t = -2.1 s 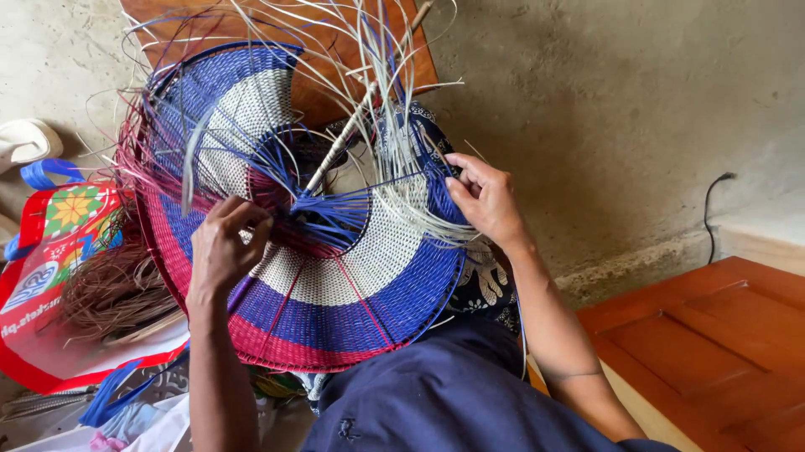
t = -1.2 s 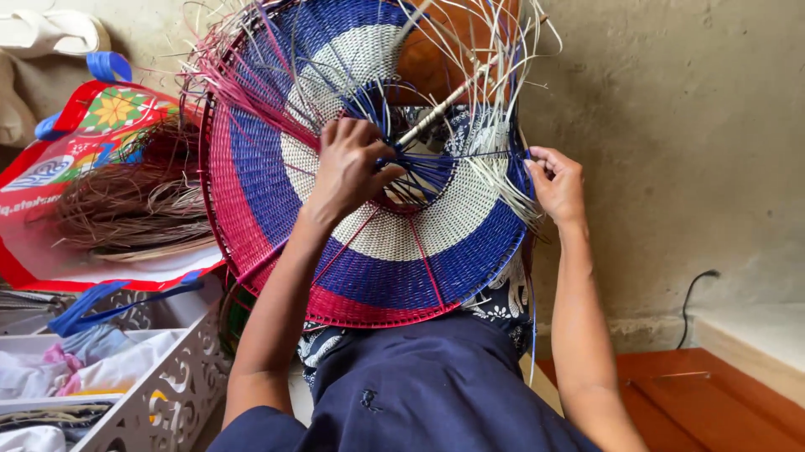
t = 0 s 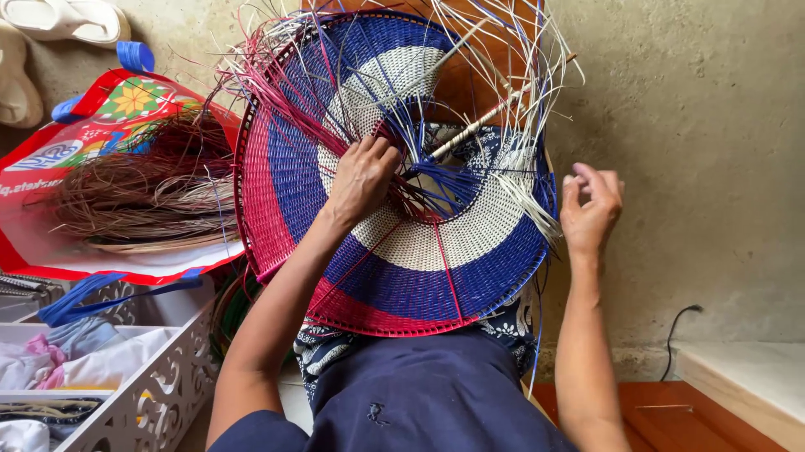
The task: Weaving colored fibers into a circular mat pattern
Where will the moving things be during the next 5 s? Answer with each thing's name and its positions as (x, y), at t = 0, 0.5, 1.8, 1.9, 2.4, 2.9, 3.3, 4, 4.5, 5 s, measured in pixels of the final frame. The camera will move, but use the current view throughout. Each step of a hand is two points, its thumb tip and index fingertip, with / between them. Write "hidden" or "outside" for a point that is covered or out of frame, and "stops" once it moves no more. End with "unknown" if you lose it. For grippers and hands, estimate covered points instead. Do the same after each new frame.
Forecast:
left hand: (394, 164)/(390, 165) (395, 165)/(392, 167) (413, 184)/(409, 172) (410, 185)/(407, 174) (406, 187)/(407, 172) (406, 185)/(409, 175) (410, 183)/(406, 177) (442, 174)/(435, 165) (412, 167)/(410, 166) (411, 169)/(408, 168)
right hand: (563, 180)/(567, 167) (433, 181)/(423, 170) (432, 202)/(425, 186) (428, 198)/(423, 183) (416, 186)/(413, 178) (415, 179)/(413, 197) (418, 177)/(416, 185) (421, 190)/(419, 193) (417, 186)/(411, 189) (421, 181)/(416, 187)

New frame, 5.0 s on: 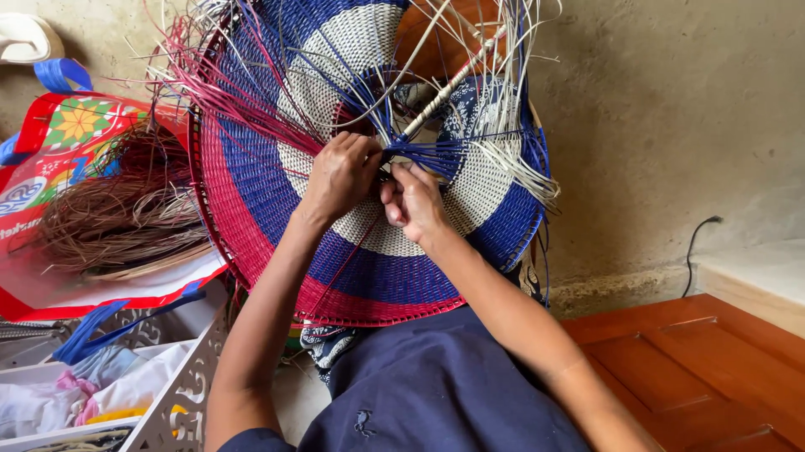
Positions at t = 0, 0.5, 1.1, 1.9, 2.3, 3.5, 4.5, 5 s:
round woven mat with red, blue and cream bands and loose fiber ends: (369, 151) (371, 149) (369, 150) (365, 151) (360, 154) (350, 160) (366, 153) (359, 155)
left hand: (379, 156)/(375, 155) (382, 166)/(377, 156) (385, 165)/(378, 157) (385, 165)/(376, 155) (383, 168)/(376, 160) (379, 166)/(375, 154) (381, 176)/(381, 166) (379, 176)/(382, 162)
right hand: (394, 165)/(390, 172) (394, 170)/(391, 176) (403, 177)/(405, 186) (407, 184)/(410, 193) (408, 181)/(408, 194) (315, 97)/(319, 104) (391, 173)/(387, 168) (392, 174)/(391, 173)

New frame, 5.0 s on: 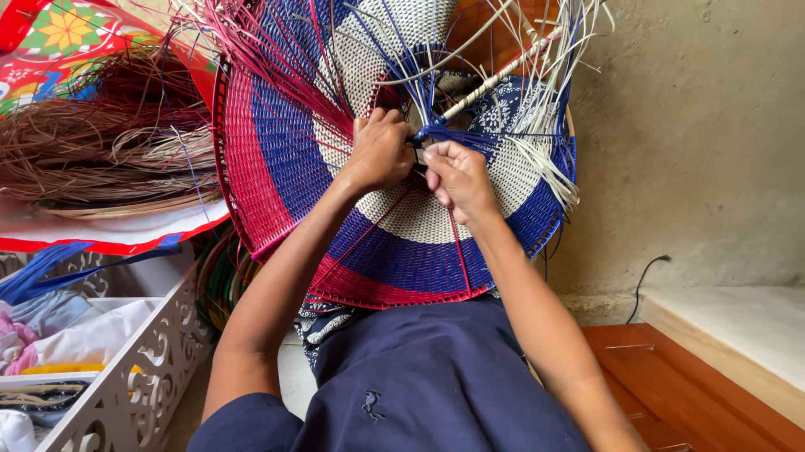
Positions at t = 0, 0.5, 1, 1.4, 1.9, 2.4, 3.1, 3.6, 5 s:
left hand: (407, 156)/(411, 142) (418, 138)/(415, 141) (416, 132)/(403, 130) (415, 133)/(405, 147) (415, 139)/(405, 149) (416, 148)/(414, 144) (414, 141)/(414, 145) stops
right hand: (427, 155)/(426, 154) (453, 138)/(445, 136) (433, 153)/(424, 140) (425, 151)/(422, 137) (420, 148)/(416, 158) (431, 161)/(431, 165) (450, 166)/(447, 171) (539, 171)/(541, 171) (436, 147)/(435, 151)

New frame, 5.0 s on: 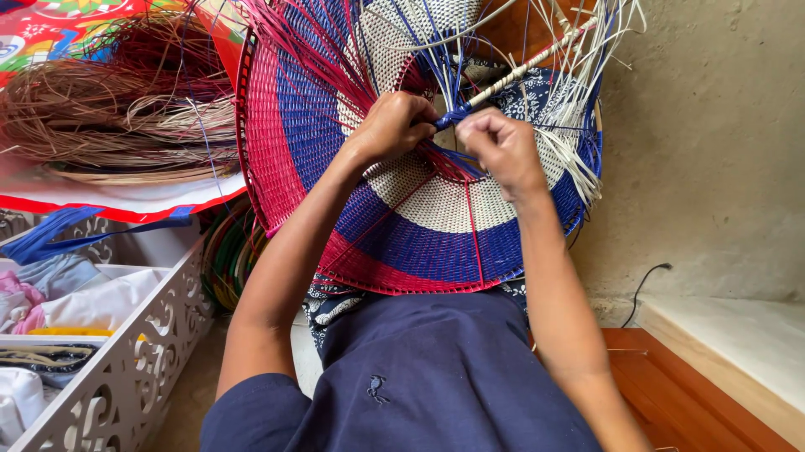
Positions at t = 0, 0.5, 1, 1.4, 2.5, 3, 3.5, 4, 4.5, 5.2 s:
left hand: (433, 130)/(438, 123) (433, 130)/(437, 123) (434, 130)/(436, 122) (434, 130)/(438, 122) (434, 132)/(437, 121) (434, 132)/(437, 121) (431, 123)/(434, 129) (438, 93)/(429, 130) (439, 123)/(427, 128) (434, 122)/(426, 127)
right hand: (462, 136)/(460, 140) (494, 109)/(492, 92) (474, 129)/(474, 125) (467, 133)/(468, 128) (468, 132)/(467, 126) (462, 123)/(463, 117) (433, 131)/(430, 120) (445, 122)/(445, 127) (432, 86)/(435, 82) (500, 124)/(502, 122)

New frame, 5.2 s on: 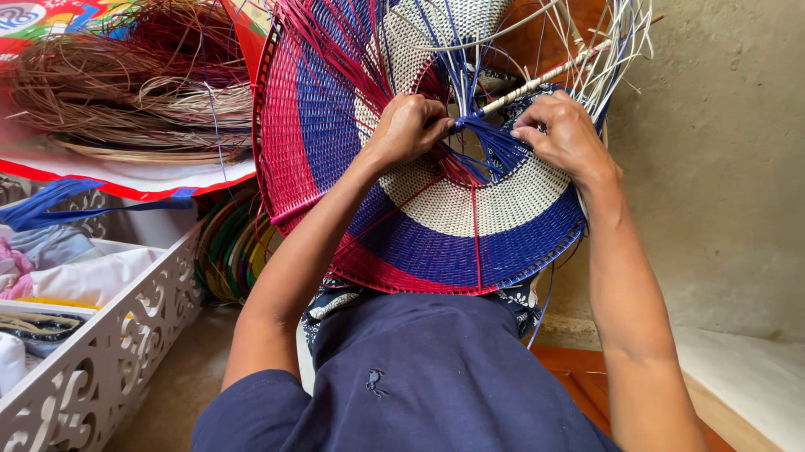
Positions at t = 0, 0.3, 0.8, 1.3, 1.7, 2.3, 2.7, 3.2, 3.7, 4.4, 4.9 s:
left hand: (451, 125)/(442, 130) (452, 124)/(434, 131) (440, 105)/(431, 116) (456, 126)/(447, 116) (444, 124)/(438, 131) (447, 124)/(449, 128) (445, 125)/(449, 128) (440, 125)/(446, 129) (440, 125)/(441, 128) (439, 121)/(438, 128) (460, 138)/(454, 128)
right hand: (514, 133)/(516, 131) (487, 118)/(497, 124) (467, 129)/(478, 128) (466, 134)/(477, 134) (466, 131)/(478, 131) (466, 123)/(473, 124) (484, 128)/(487, 128) (493, 126)/(495, 127) (490, 127)/(495, 125) (473, 125)/(484, 122) (484, 121)/(485, 120)

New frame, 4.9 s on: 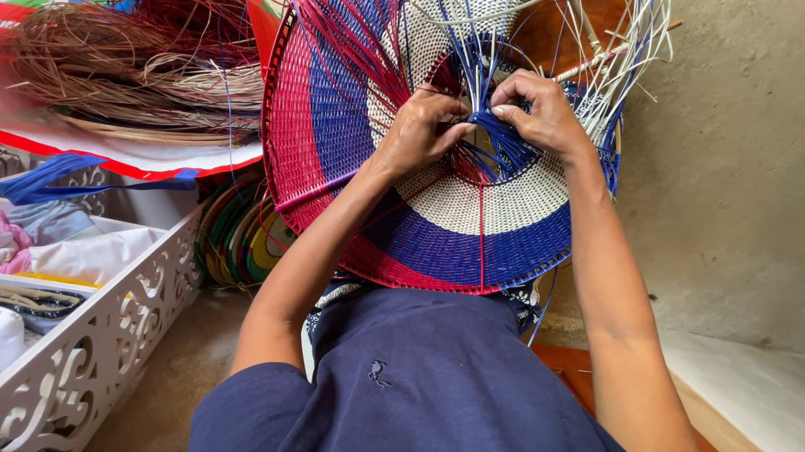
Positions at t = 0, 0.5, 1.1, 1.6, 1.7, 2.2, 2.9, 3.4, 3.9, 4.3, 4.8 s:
round woven mat with red, blue and cream bands and loose fiber ends: (441, 118) (445, 117) (458, 112) (470, 109) (463, 113) (473, 98) (461, 109) (476, 132) (454, 132) (464, 133) (467, 133)
left hand: (472, 127)/(466, 116) (453, 113)/(444, 123) (555, 128)/(539, 135) (597, 130)/(583, 132) (563, 124)/(545, 131) (560, 127)/(540, 137) (553, 135)/(544, 138) (549, 141)/(537, 142) (545, 145)/(535, 145) (549, 162)/(538, 161) (560, 156)/(553, 143)
right hand: (497, 111)/(497, 109) (517, 103)/(512, 102) (592, 130)/(591, 134) (573, 126)/(573, 130) (572, 131)/(572, 130) (566, 112)/(577, 121) (615, 189)/(647, 151) (606, 195)/(617, 172) (556, 165)/(569, 157) (572, 154)/(595, 157) (580, 133)/(598, 136)

